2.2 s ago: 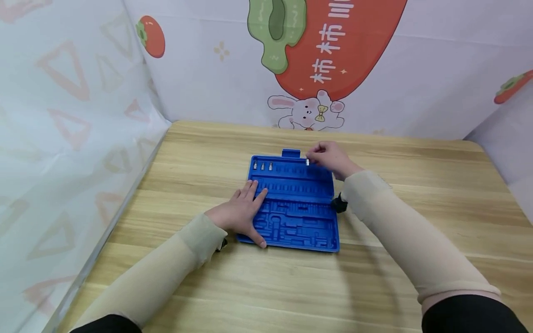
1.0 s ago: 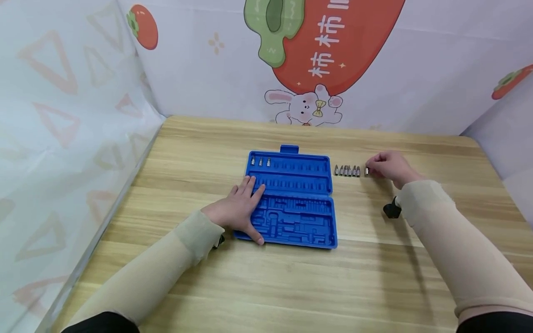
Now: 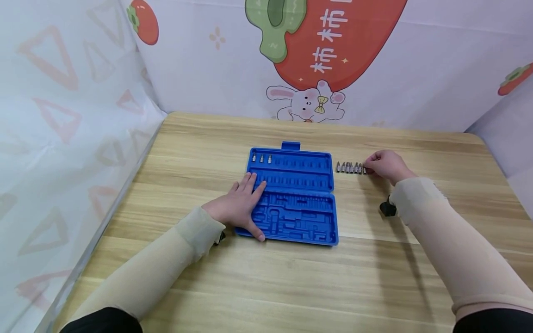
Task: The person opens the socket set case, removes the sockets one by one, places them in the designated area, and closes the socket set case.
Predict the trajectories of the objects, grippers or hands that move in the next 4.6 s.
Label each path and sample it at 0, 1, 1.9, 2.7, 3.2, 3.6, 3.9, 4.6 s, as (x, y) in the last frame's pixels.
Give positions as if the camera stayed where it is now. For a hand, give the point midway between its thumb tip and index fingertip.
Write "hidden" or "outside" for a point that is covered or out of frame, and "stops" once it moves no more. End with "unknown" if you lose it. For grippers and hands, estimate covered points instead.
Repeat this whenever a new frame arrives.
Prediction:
small silver bit socket: (270, 159) (270, 159) (270, 159) (270, 156) (307, 145) (339, 147) (366, 153) (373, 169)
right hand: (367, 165) (367, 156) (273, 155) (271, 147) (305, 138) (340, 140) (367, 145) (373, 163)

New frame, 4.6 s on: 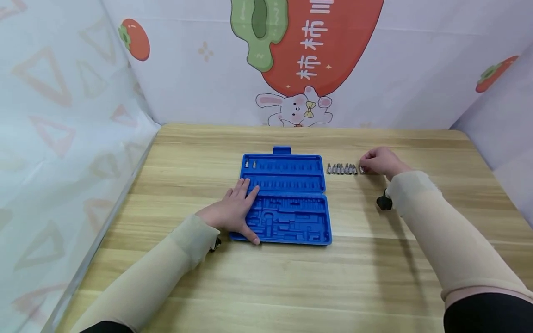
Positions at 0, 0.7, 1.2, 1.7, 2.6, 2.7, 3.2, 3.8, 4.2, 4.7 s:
small silver bit socket: (255, 164) (255, 164) (255, 164) (255, 164) (255, 164) (255, 164) (253, 164) (256, 163) (270, 151) (307, 151)
right hand: (362, 163) (359, 165) (359, 165) (353, 148) (266, 159) (264, 159) (256, 162) (256, 155) (268, 143) (306, 142)

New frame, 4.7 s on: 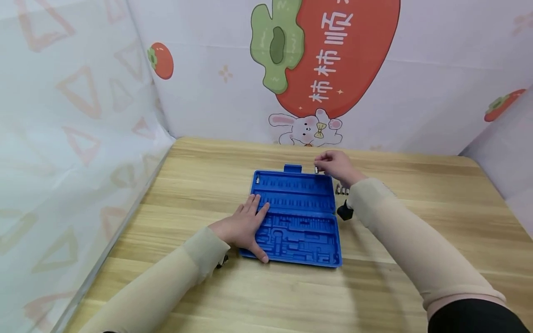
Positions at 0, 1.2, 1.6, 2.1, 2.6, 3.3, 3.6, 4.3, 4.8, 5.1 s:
small silver bit socket: (316, 170) (373, 188) (372, 191) stops
right hand: (316, 162) (373, 181) (372, 184) (372, 186) (372, 177) (279, 167) (265, 175) (259, 177) stops

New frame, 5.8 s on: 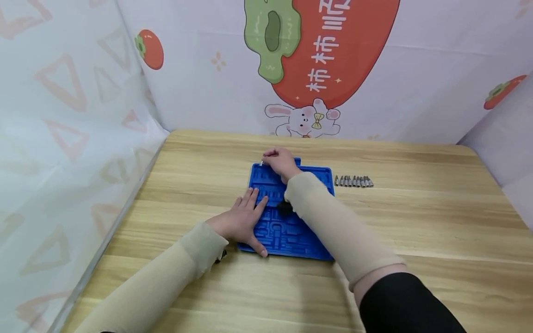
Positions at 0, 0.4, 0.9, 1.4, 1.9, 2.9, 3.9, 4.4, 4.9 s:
small silver bit socket: (262, 163) (308, 159) (353, 158) (381, 174) (376, 181) stops
left hand: (268, 224) (268, 225) (267, 225) (268, 225) (268, 225) (268, 225) (252, 200) (241, 181) (247, 165)
right hand: (262, 157) (308, 151) (353, 152) (381, 169) (376, 176) (374, 178) (387, 190) (348, 215) (335, 226)

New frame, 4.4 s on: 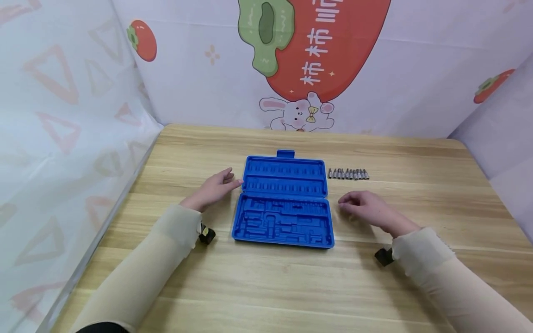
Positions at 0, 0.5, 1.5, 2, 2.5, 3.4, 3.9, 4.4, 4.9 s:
blue plastic socket set case: (284, 199) (283, 199) (281, 187) (284, 181) (287, 186) stops
left hand: (236, 174) (241, 158) (251, 143) (242, 135) (245, 161) (269, 208) (279, 204) (278, 198) (277, 196)
right hand: (340, 207) (328, 217) (323, 203) (325, 196) (327, 189) (297, 208) (289, 204) (288, 202) (291, 200)

